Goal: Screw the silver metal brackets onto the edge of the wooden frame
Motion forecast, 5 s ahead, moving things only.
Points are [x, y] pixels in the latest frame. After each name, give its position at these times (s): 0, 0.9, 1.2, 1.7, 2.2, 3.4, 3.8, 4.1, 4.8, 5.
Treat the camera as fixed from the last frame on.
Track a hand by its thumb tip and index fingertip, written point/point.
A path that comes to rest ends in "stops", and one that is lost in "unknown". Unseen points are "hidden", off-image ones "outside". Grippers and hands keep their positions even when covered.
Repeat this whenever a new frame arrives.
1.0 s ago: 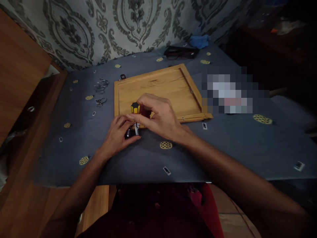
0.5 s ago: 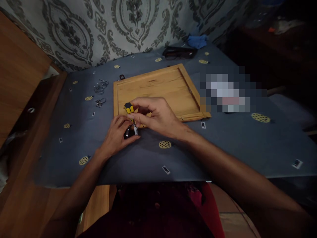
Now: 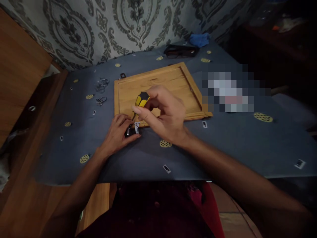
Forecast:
yellow and black screwdriver: [139, 106] [134, 109] [132, 109] [131, 111] [134, 109] [135, 109] [135, 108] [133, 111] [144, 98] [140, 105]
right hand: [129, 108]/[138, 110] [126, 111]/[139, 113] [127, 112]/[136, 113] [126, 113]/[134, 115] [126, 110]/[142, 111] [128, 109]/[143, 110] [128, 109]/[142, 111] [125, 112]/[139, 115] [135, 93]/[151, 104] [127, 101]/[150, 109]

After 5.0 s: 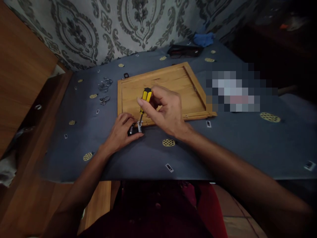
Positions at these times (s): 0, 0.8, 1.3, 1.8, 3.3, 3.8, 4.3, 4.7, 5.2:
yellow and black screwdriver: [145, 103] [143, 103] [139, 109] [139, 109] [139, 110] [149, 98] [142, 106] [141, 108] [135, 109]
right hand: [132, 99]/[154, 107] [133, 104]/[150, 110] [128, 111]/[142, 111] [126, 111]/[147, 114] [129, 112]/[145, 116] [135, 99]/[153, 108] [131, 105]/[148, 112] [130, 108]/[148, 113] [131, 110]/[138, 112]

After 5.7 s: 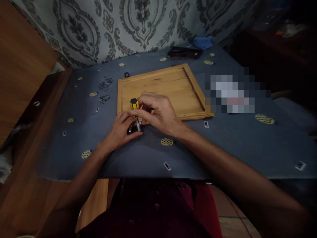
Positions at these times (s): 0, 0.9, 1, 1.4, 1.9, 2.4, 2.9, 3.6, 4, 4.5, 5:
yellow and black screwdriver: [135, 109] [140, 105] [139, 105] [138, 108] [138, 107] [138, 105] [139, 105] [137, 109] [138, 110] [146, 100] [140, 104]
right hand: [129, 111]/[143, 115] [131, 105]/[146, 111] [131, 105]/[146, 111] [129, 109]/[144, 112] [130, 107]/[145, 112] [131, 108]/[145, 113] [132, 104]/[146, 111] [128, 111]/[141, 111] [128, 113]/[143, 116] [134, 102]/[150, 109] [133, 103]/[149, 110]

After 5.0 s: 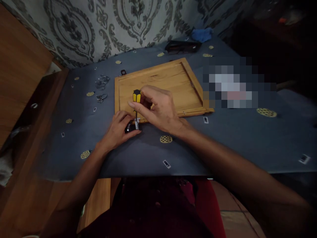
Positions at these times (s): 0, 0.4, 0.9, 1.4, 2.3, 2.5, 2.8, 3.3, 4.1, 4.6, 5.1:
yellow and black screwdriver: [136, 102] [136, 103] [137, 105] [139, 101] [133, 105] [131, 107] [134, 106] [137, 103] [139, 99] [136, 101] [134, 105]
right hand: [128, 101]/[145, 107] [128, 103]/[144, 108] [130, 103]/[145, 107] [131, 100]/[145, 106] [126, 108]/[132, 108] [127, 109]/[135, 113] [125, 108]/[139, 109] [128, 105]/[139, 107] [133, 98]/[143, 103] [130, 102]/[140, 105] [127, 107]/[139, 108]

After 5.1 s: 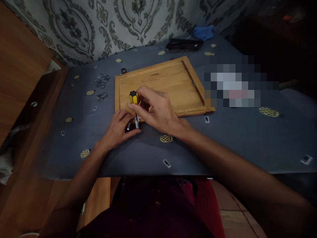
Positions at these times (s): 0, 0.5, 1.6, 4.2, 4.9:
yellow and black screwdriver: [134, 104] [133, 104] [133, 105] [173, 94] [169, 96]
left hand: [142, 130]/[138, 117] [141, 129]/[138, 118] [142, 129]/[137, 119] [137, 137]/[130, 114] [134, 130]/[131, 120]
right hand: [127, 105]/[139, 107] [125, 106]/[140, 107] [127, 107]/[136, 109] [175, 86]/[174, 89] [169, 89]/[172, 90]

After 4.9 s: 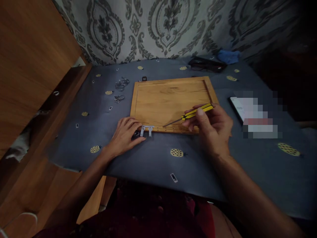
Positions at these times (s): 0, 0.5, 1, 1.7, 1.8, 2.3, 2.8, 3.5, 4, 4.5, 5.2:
yellow and black screwdriver: [191, 114] [191, 115] [190, 115] [191, 115] [192, 115] [157, 115] [153, 116] [150, 117] [147, 117] [148, 117] [171, 109]
left hand: [146, 137]/[144, 126] [148, 138]/[143, 127] [145, 139]/[139, 121] [148, 138]/[144, 127] [149, 138]/[143, 126] [149, 138]/[143, 127] [149, 139]/[144, 128] [150, 139]/[143, 128] [149, 139]/[143, 128] [149, 139]/[142, 128] [148, 137]/[141, 125]
right hand: [195, 109]/[195, 109] [194, 109]/[194, 109] [195, 109]/[195, 109] [194, 110]/[194, 110] [195, 110]/[195, 110] [157, 113]/[158, 112] [150, 113]/[156, 114] [147, 115]/[151, 116] [139, 118]/[150, 119] [141, 116]/[152, 118] [169, 101]/[176, 107]

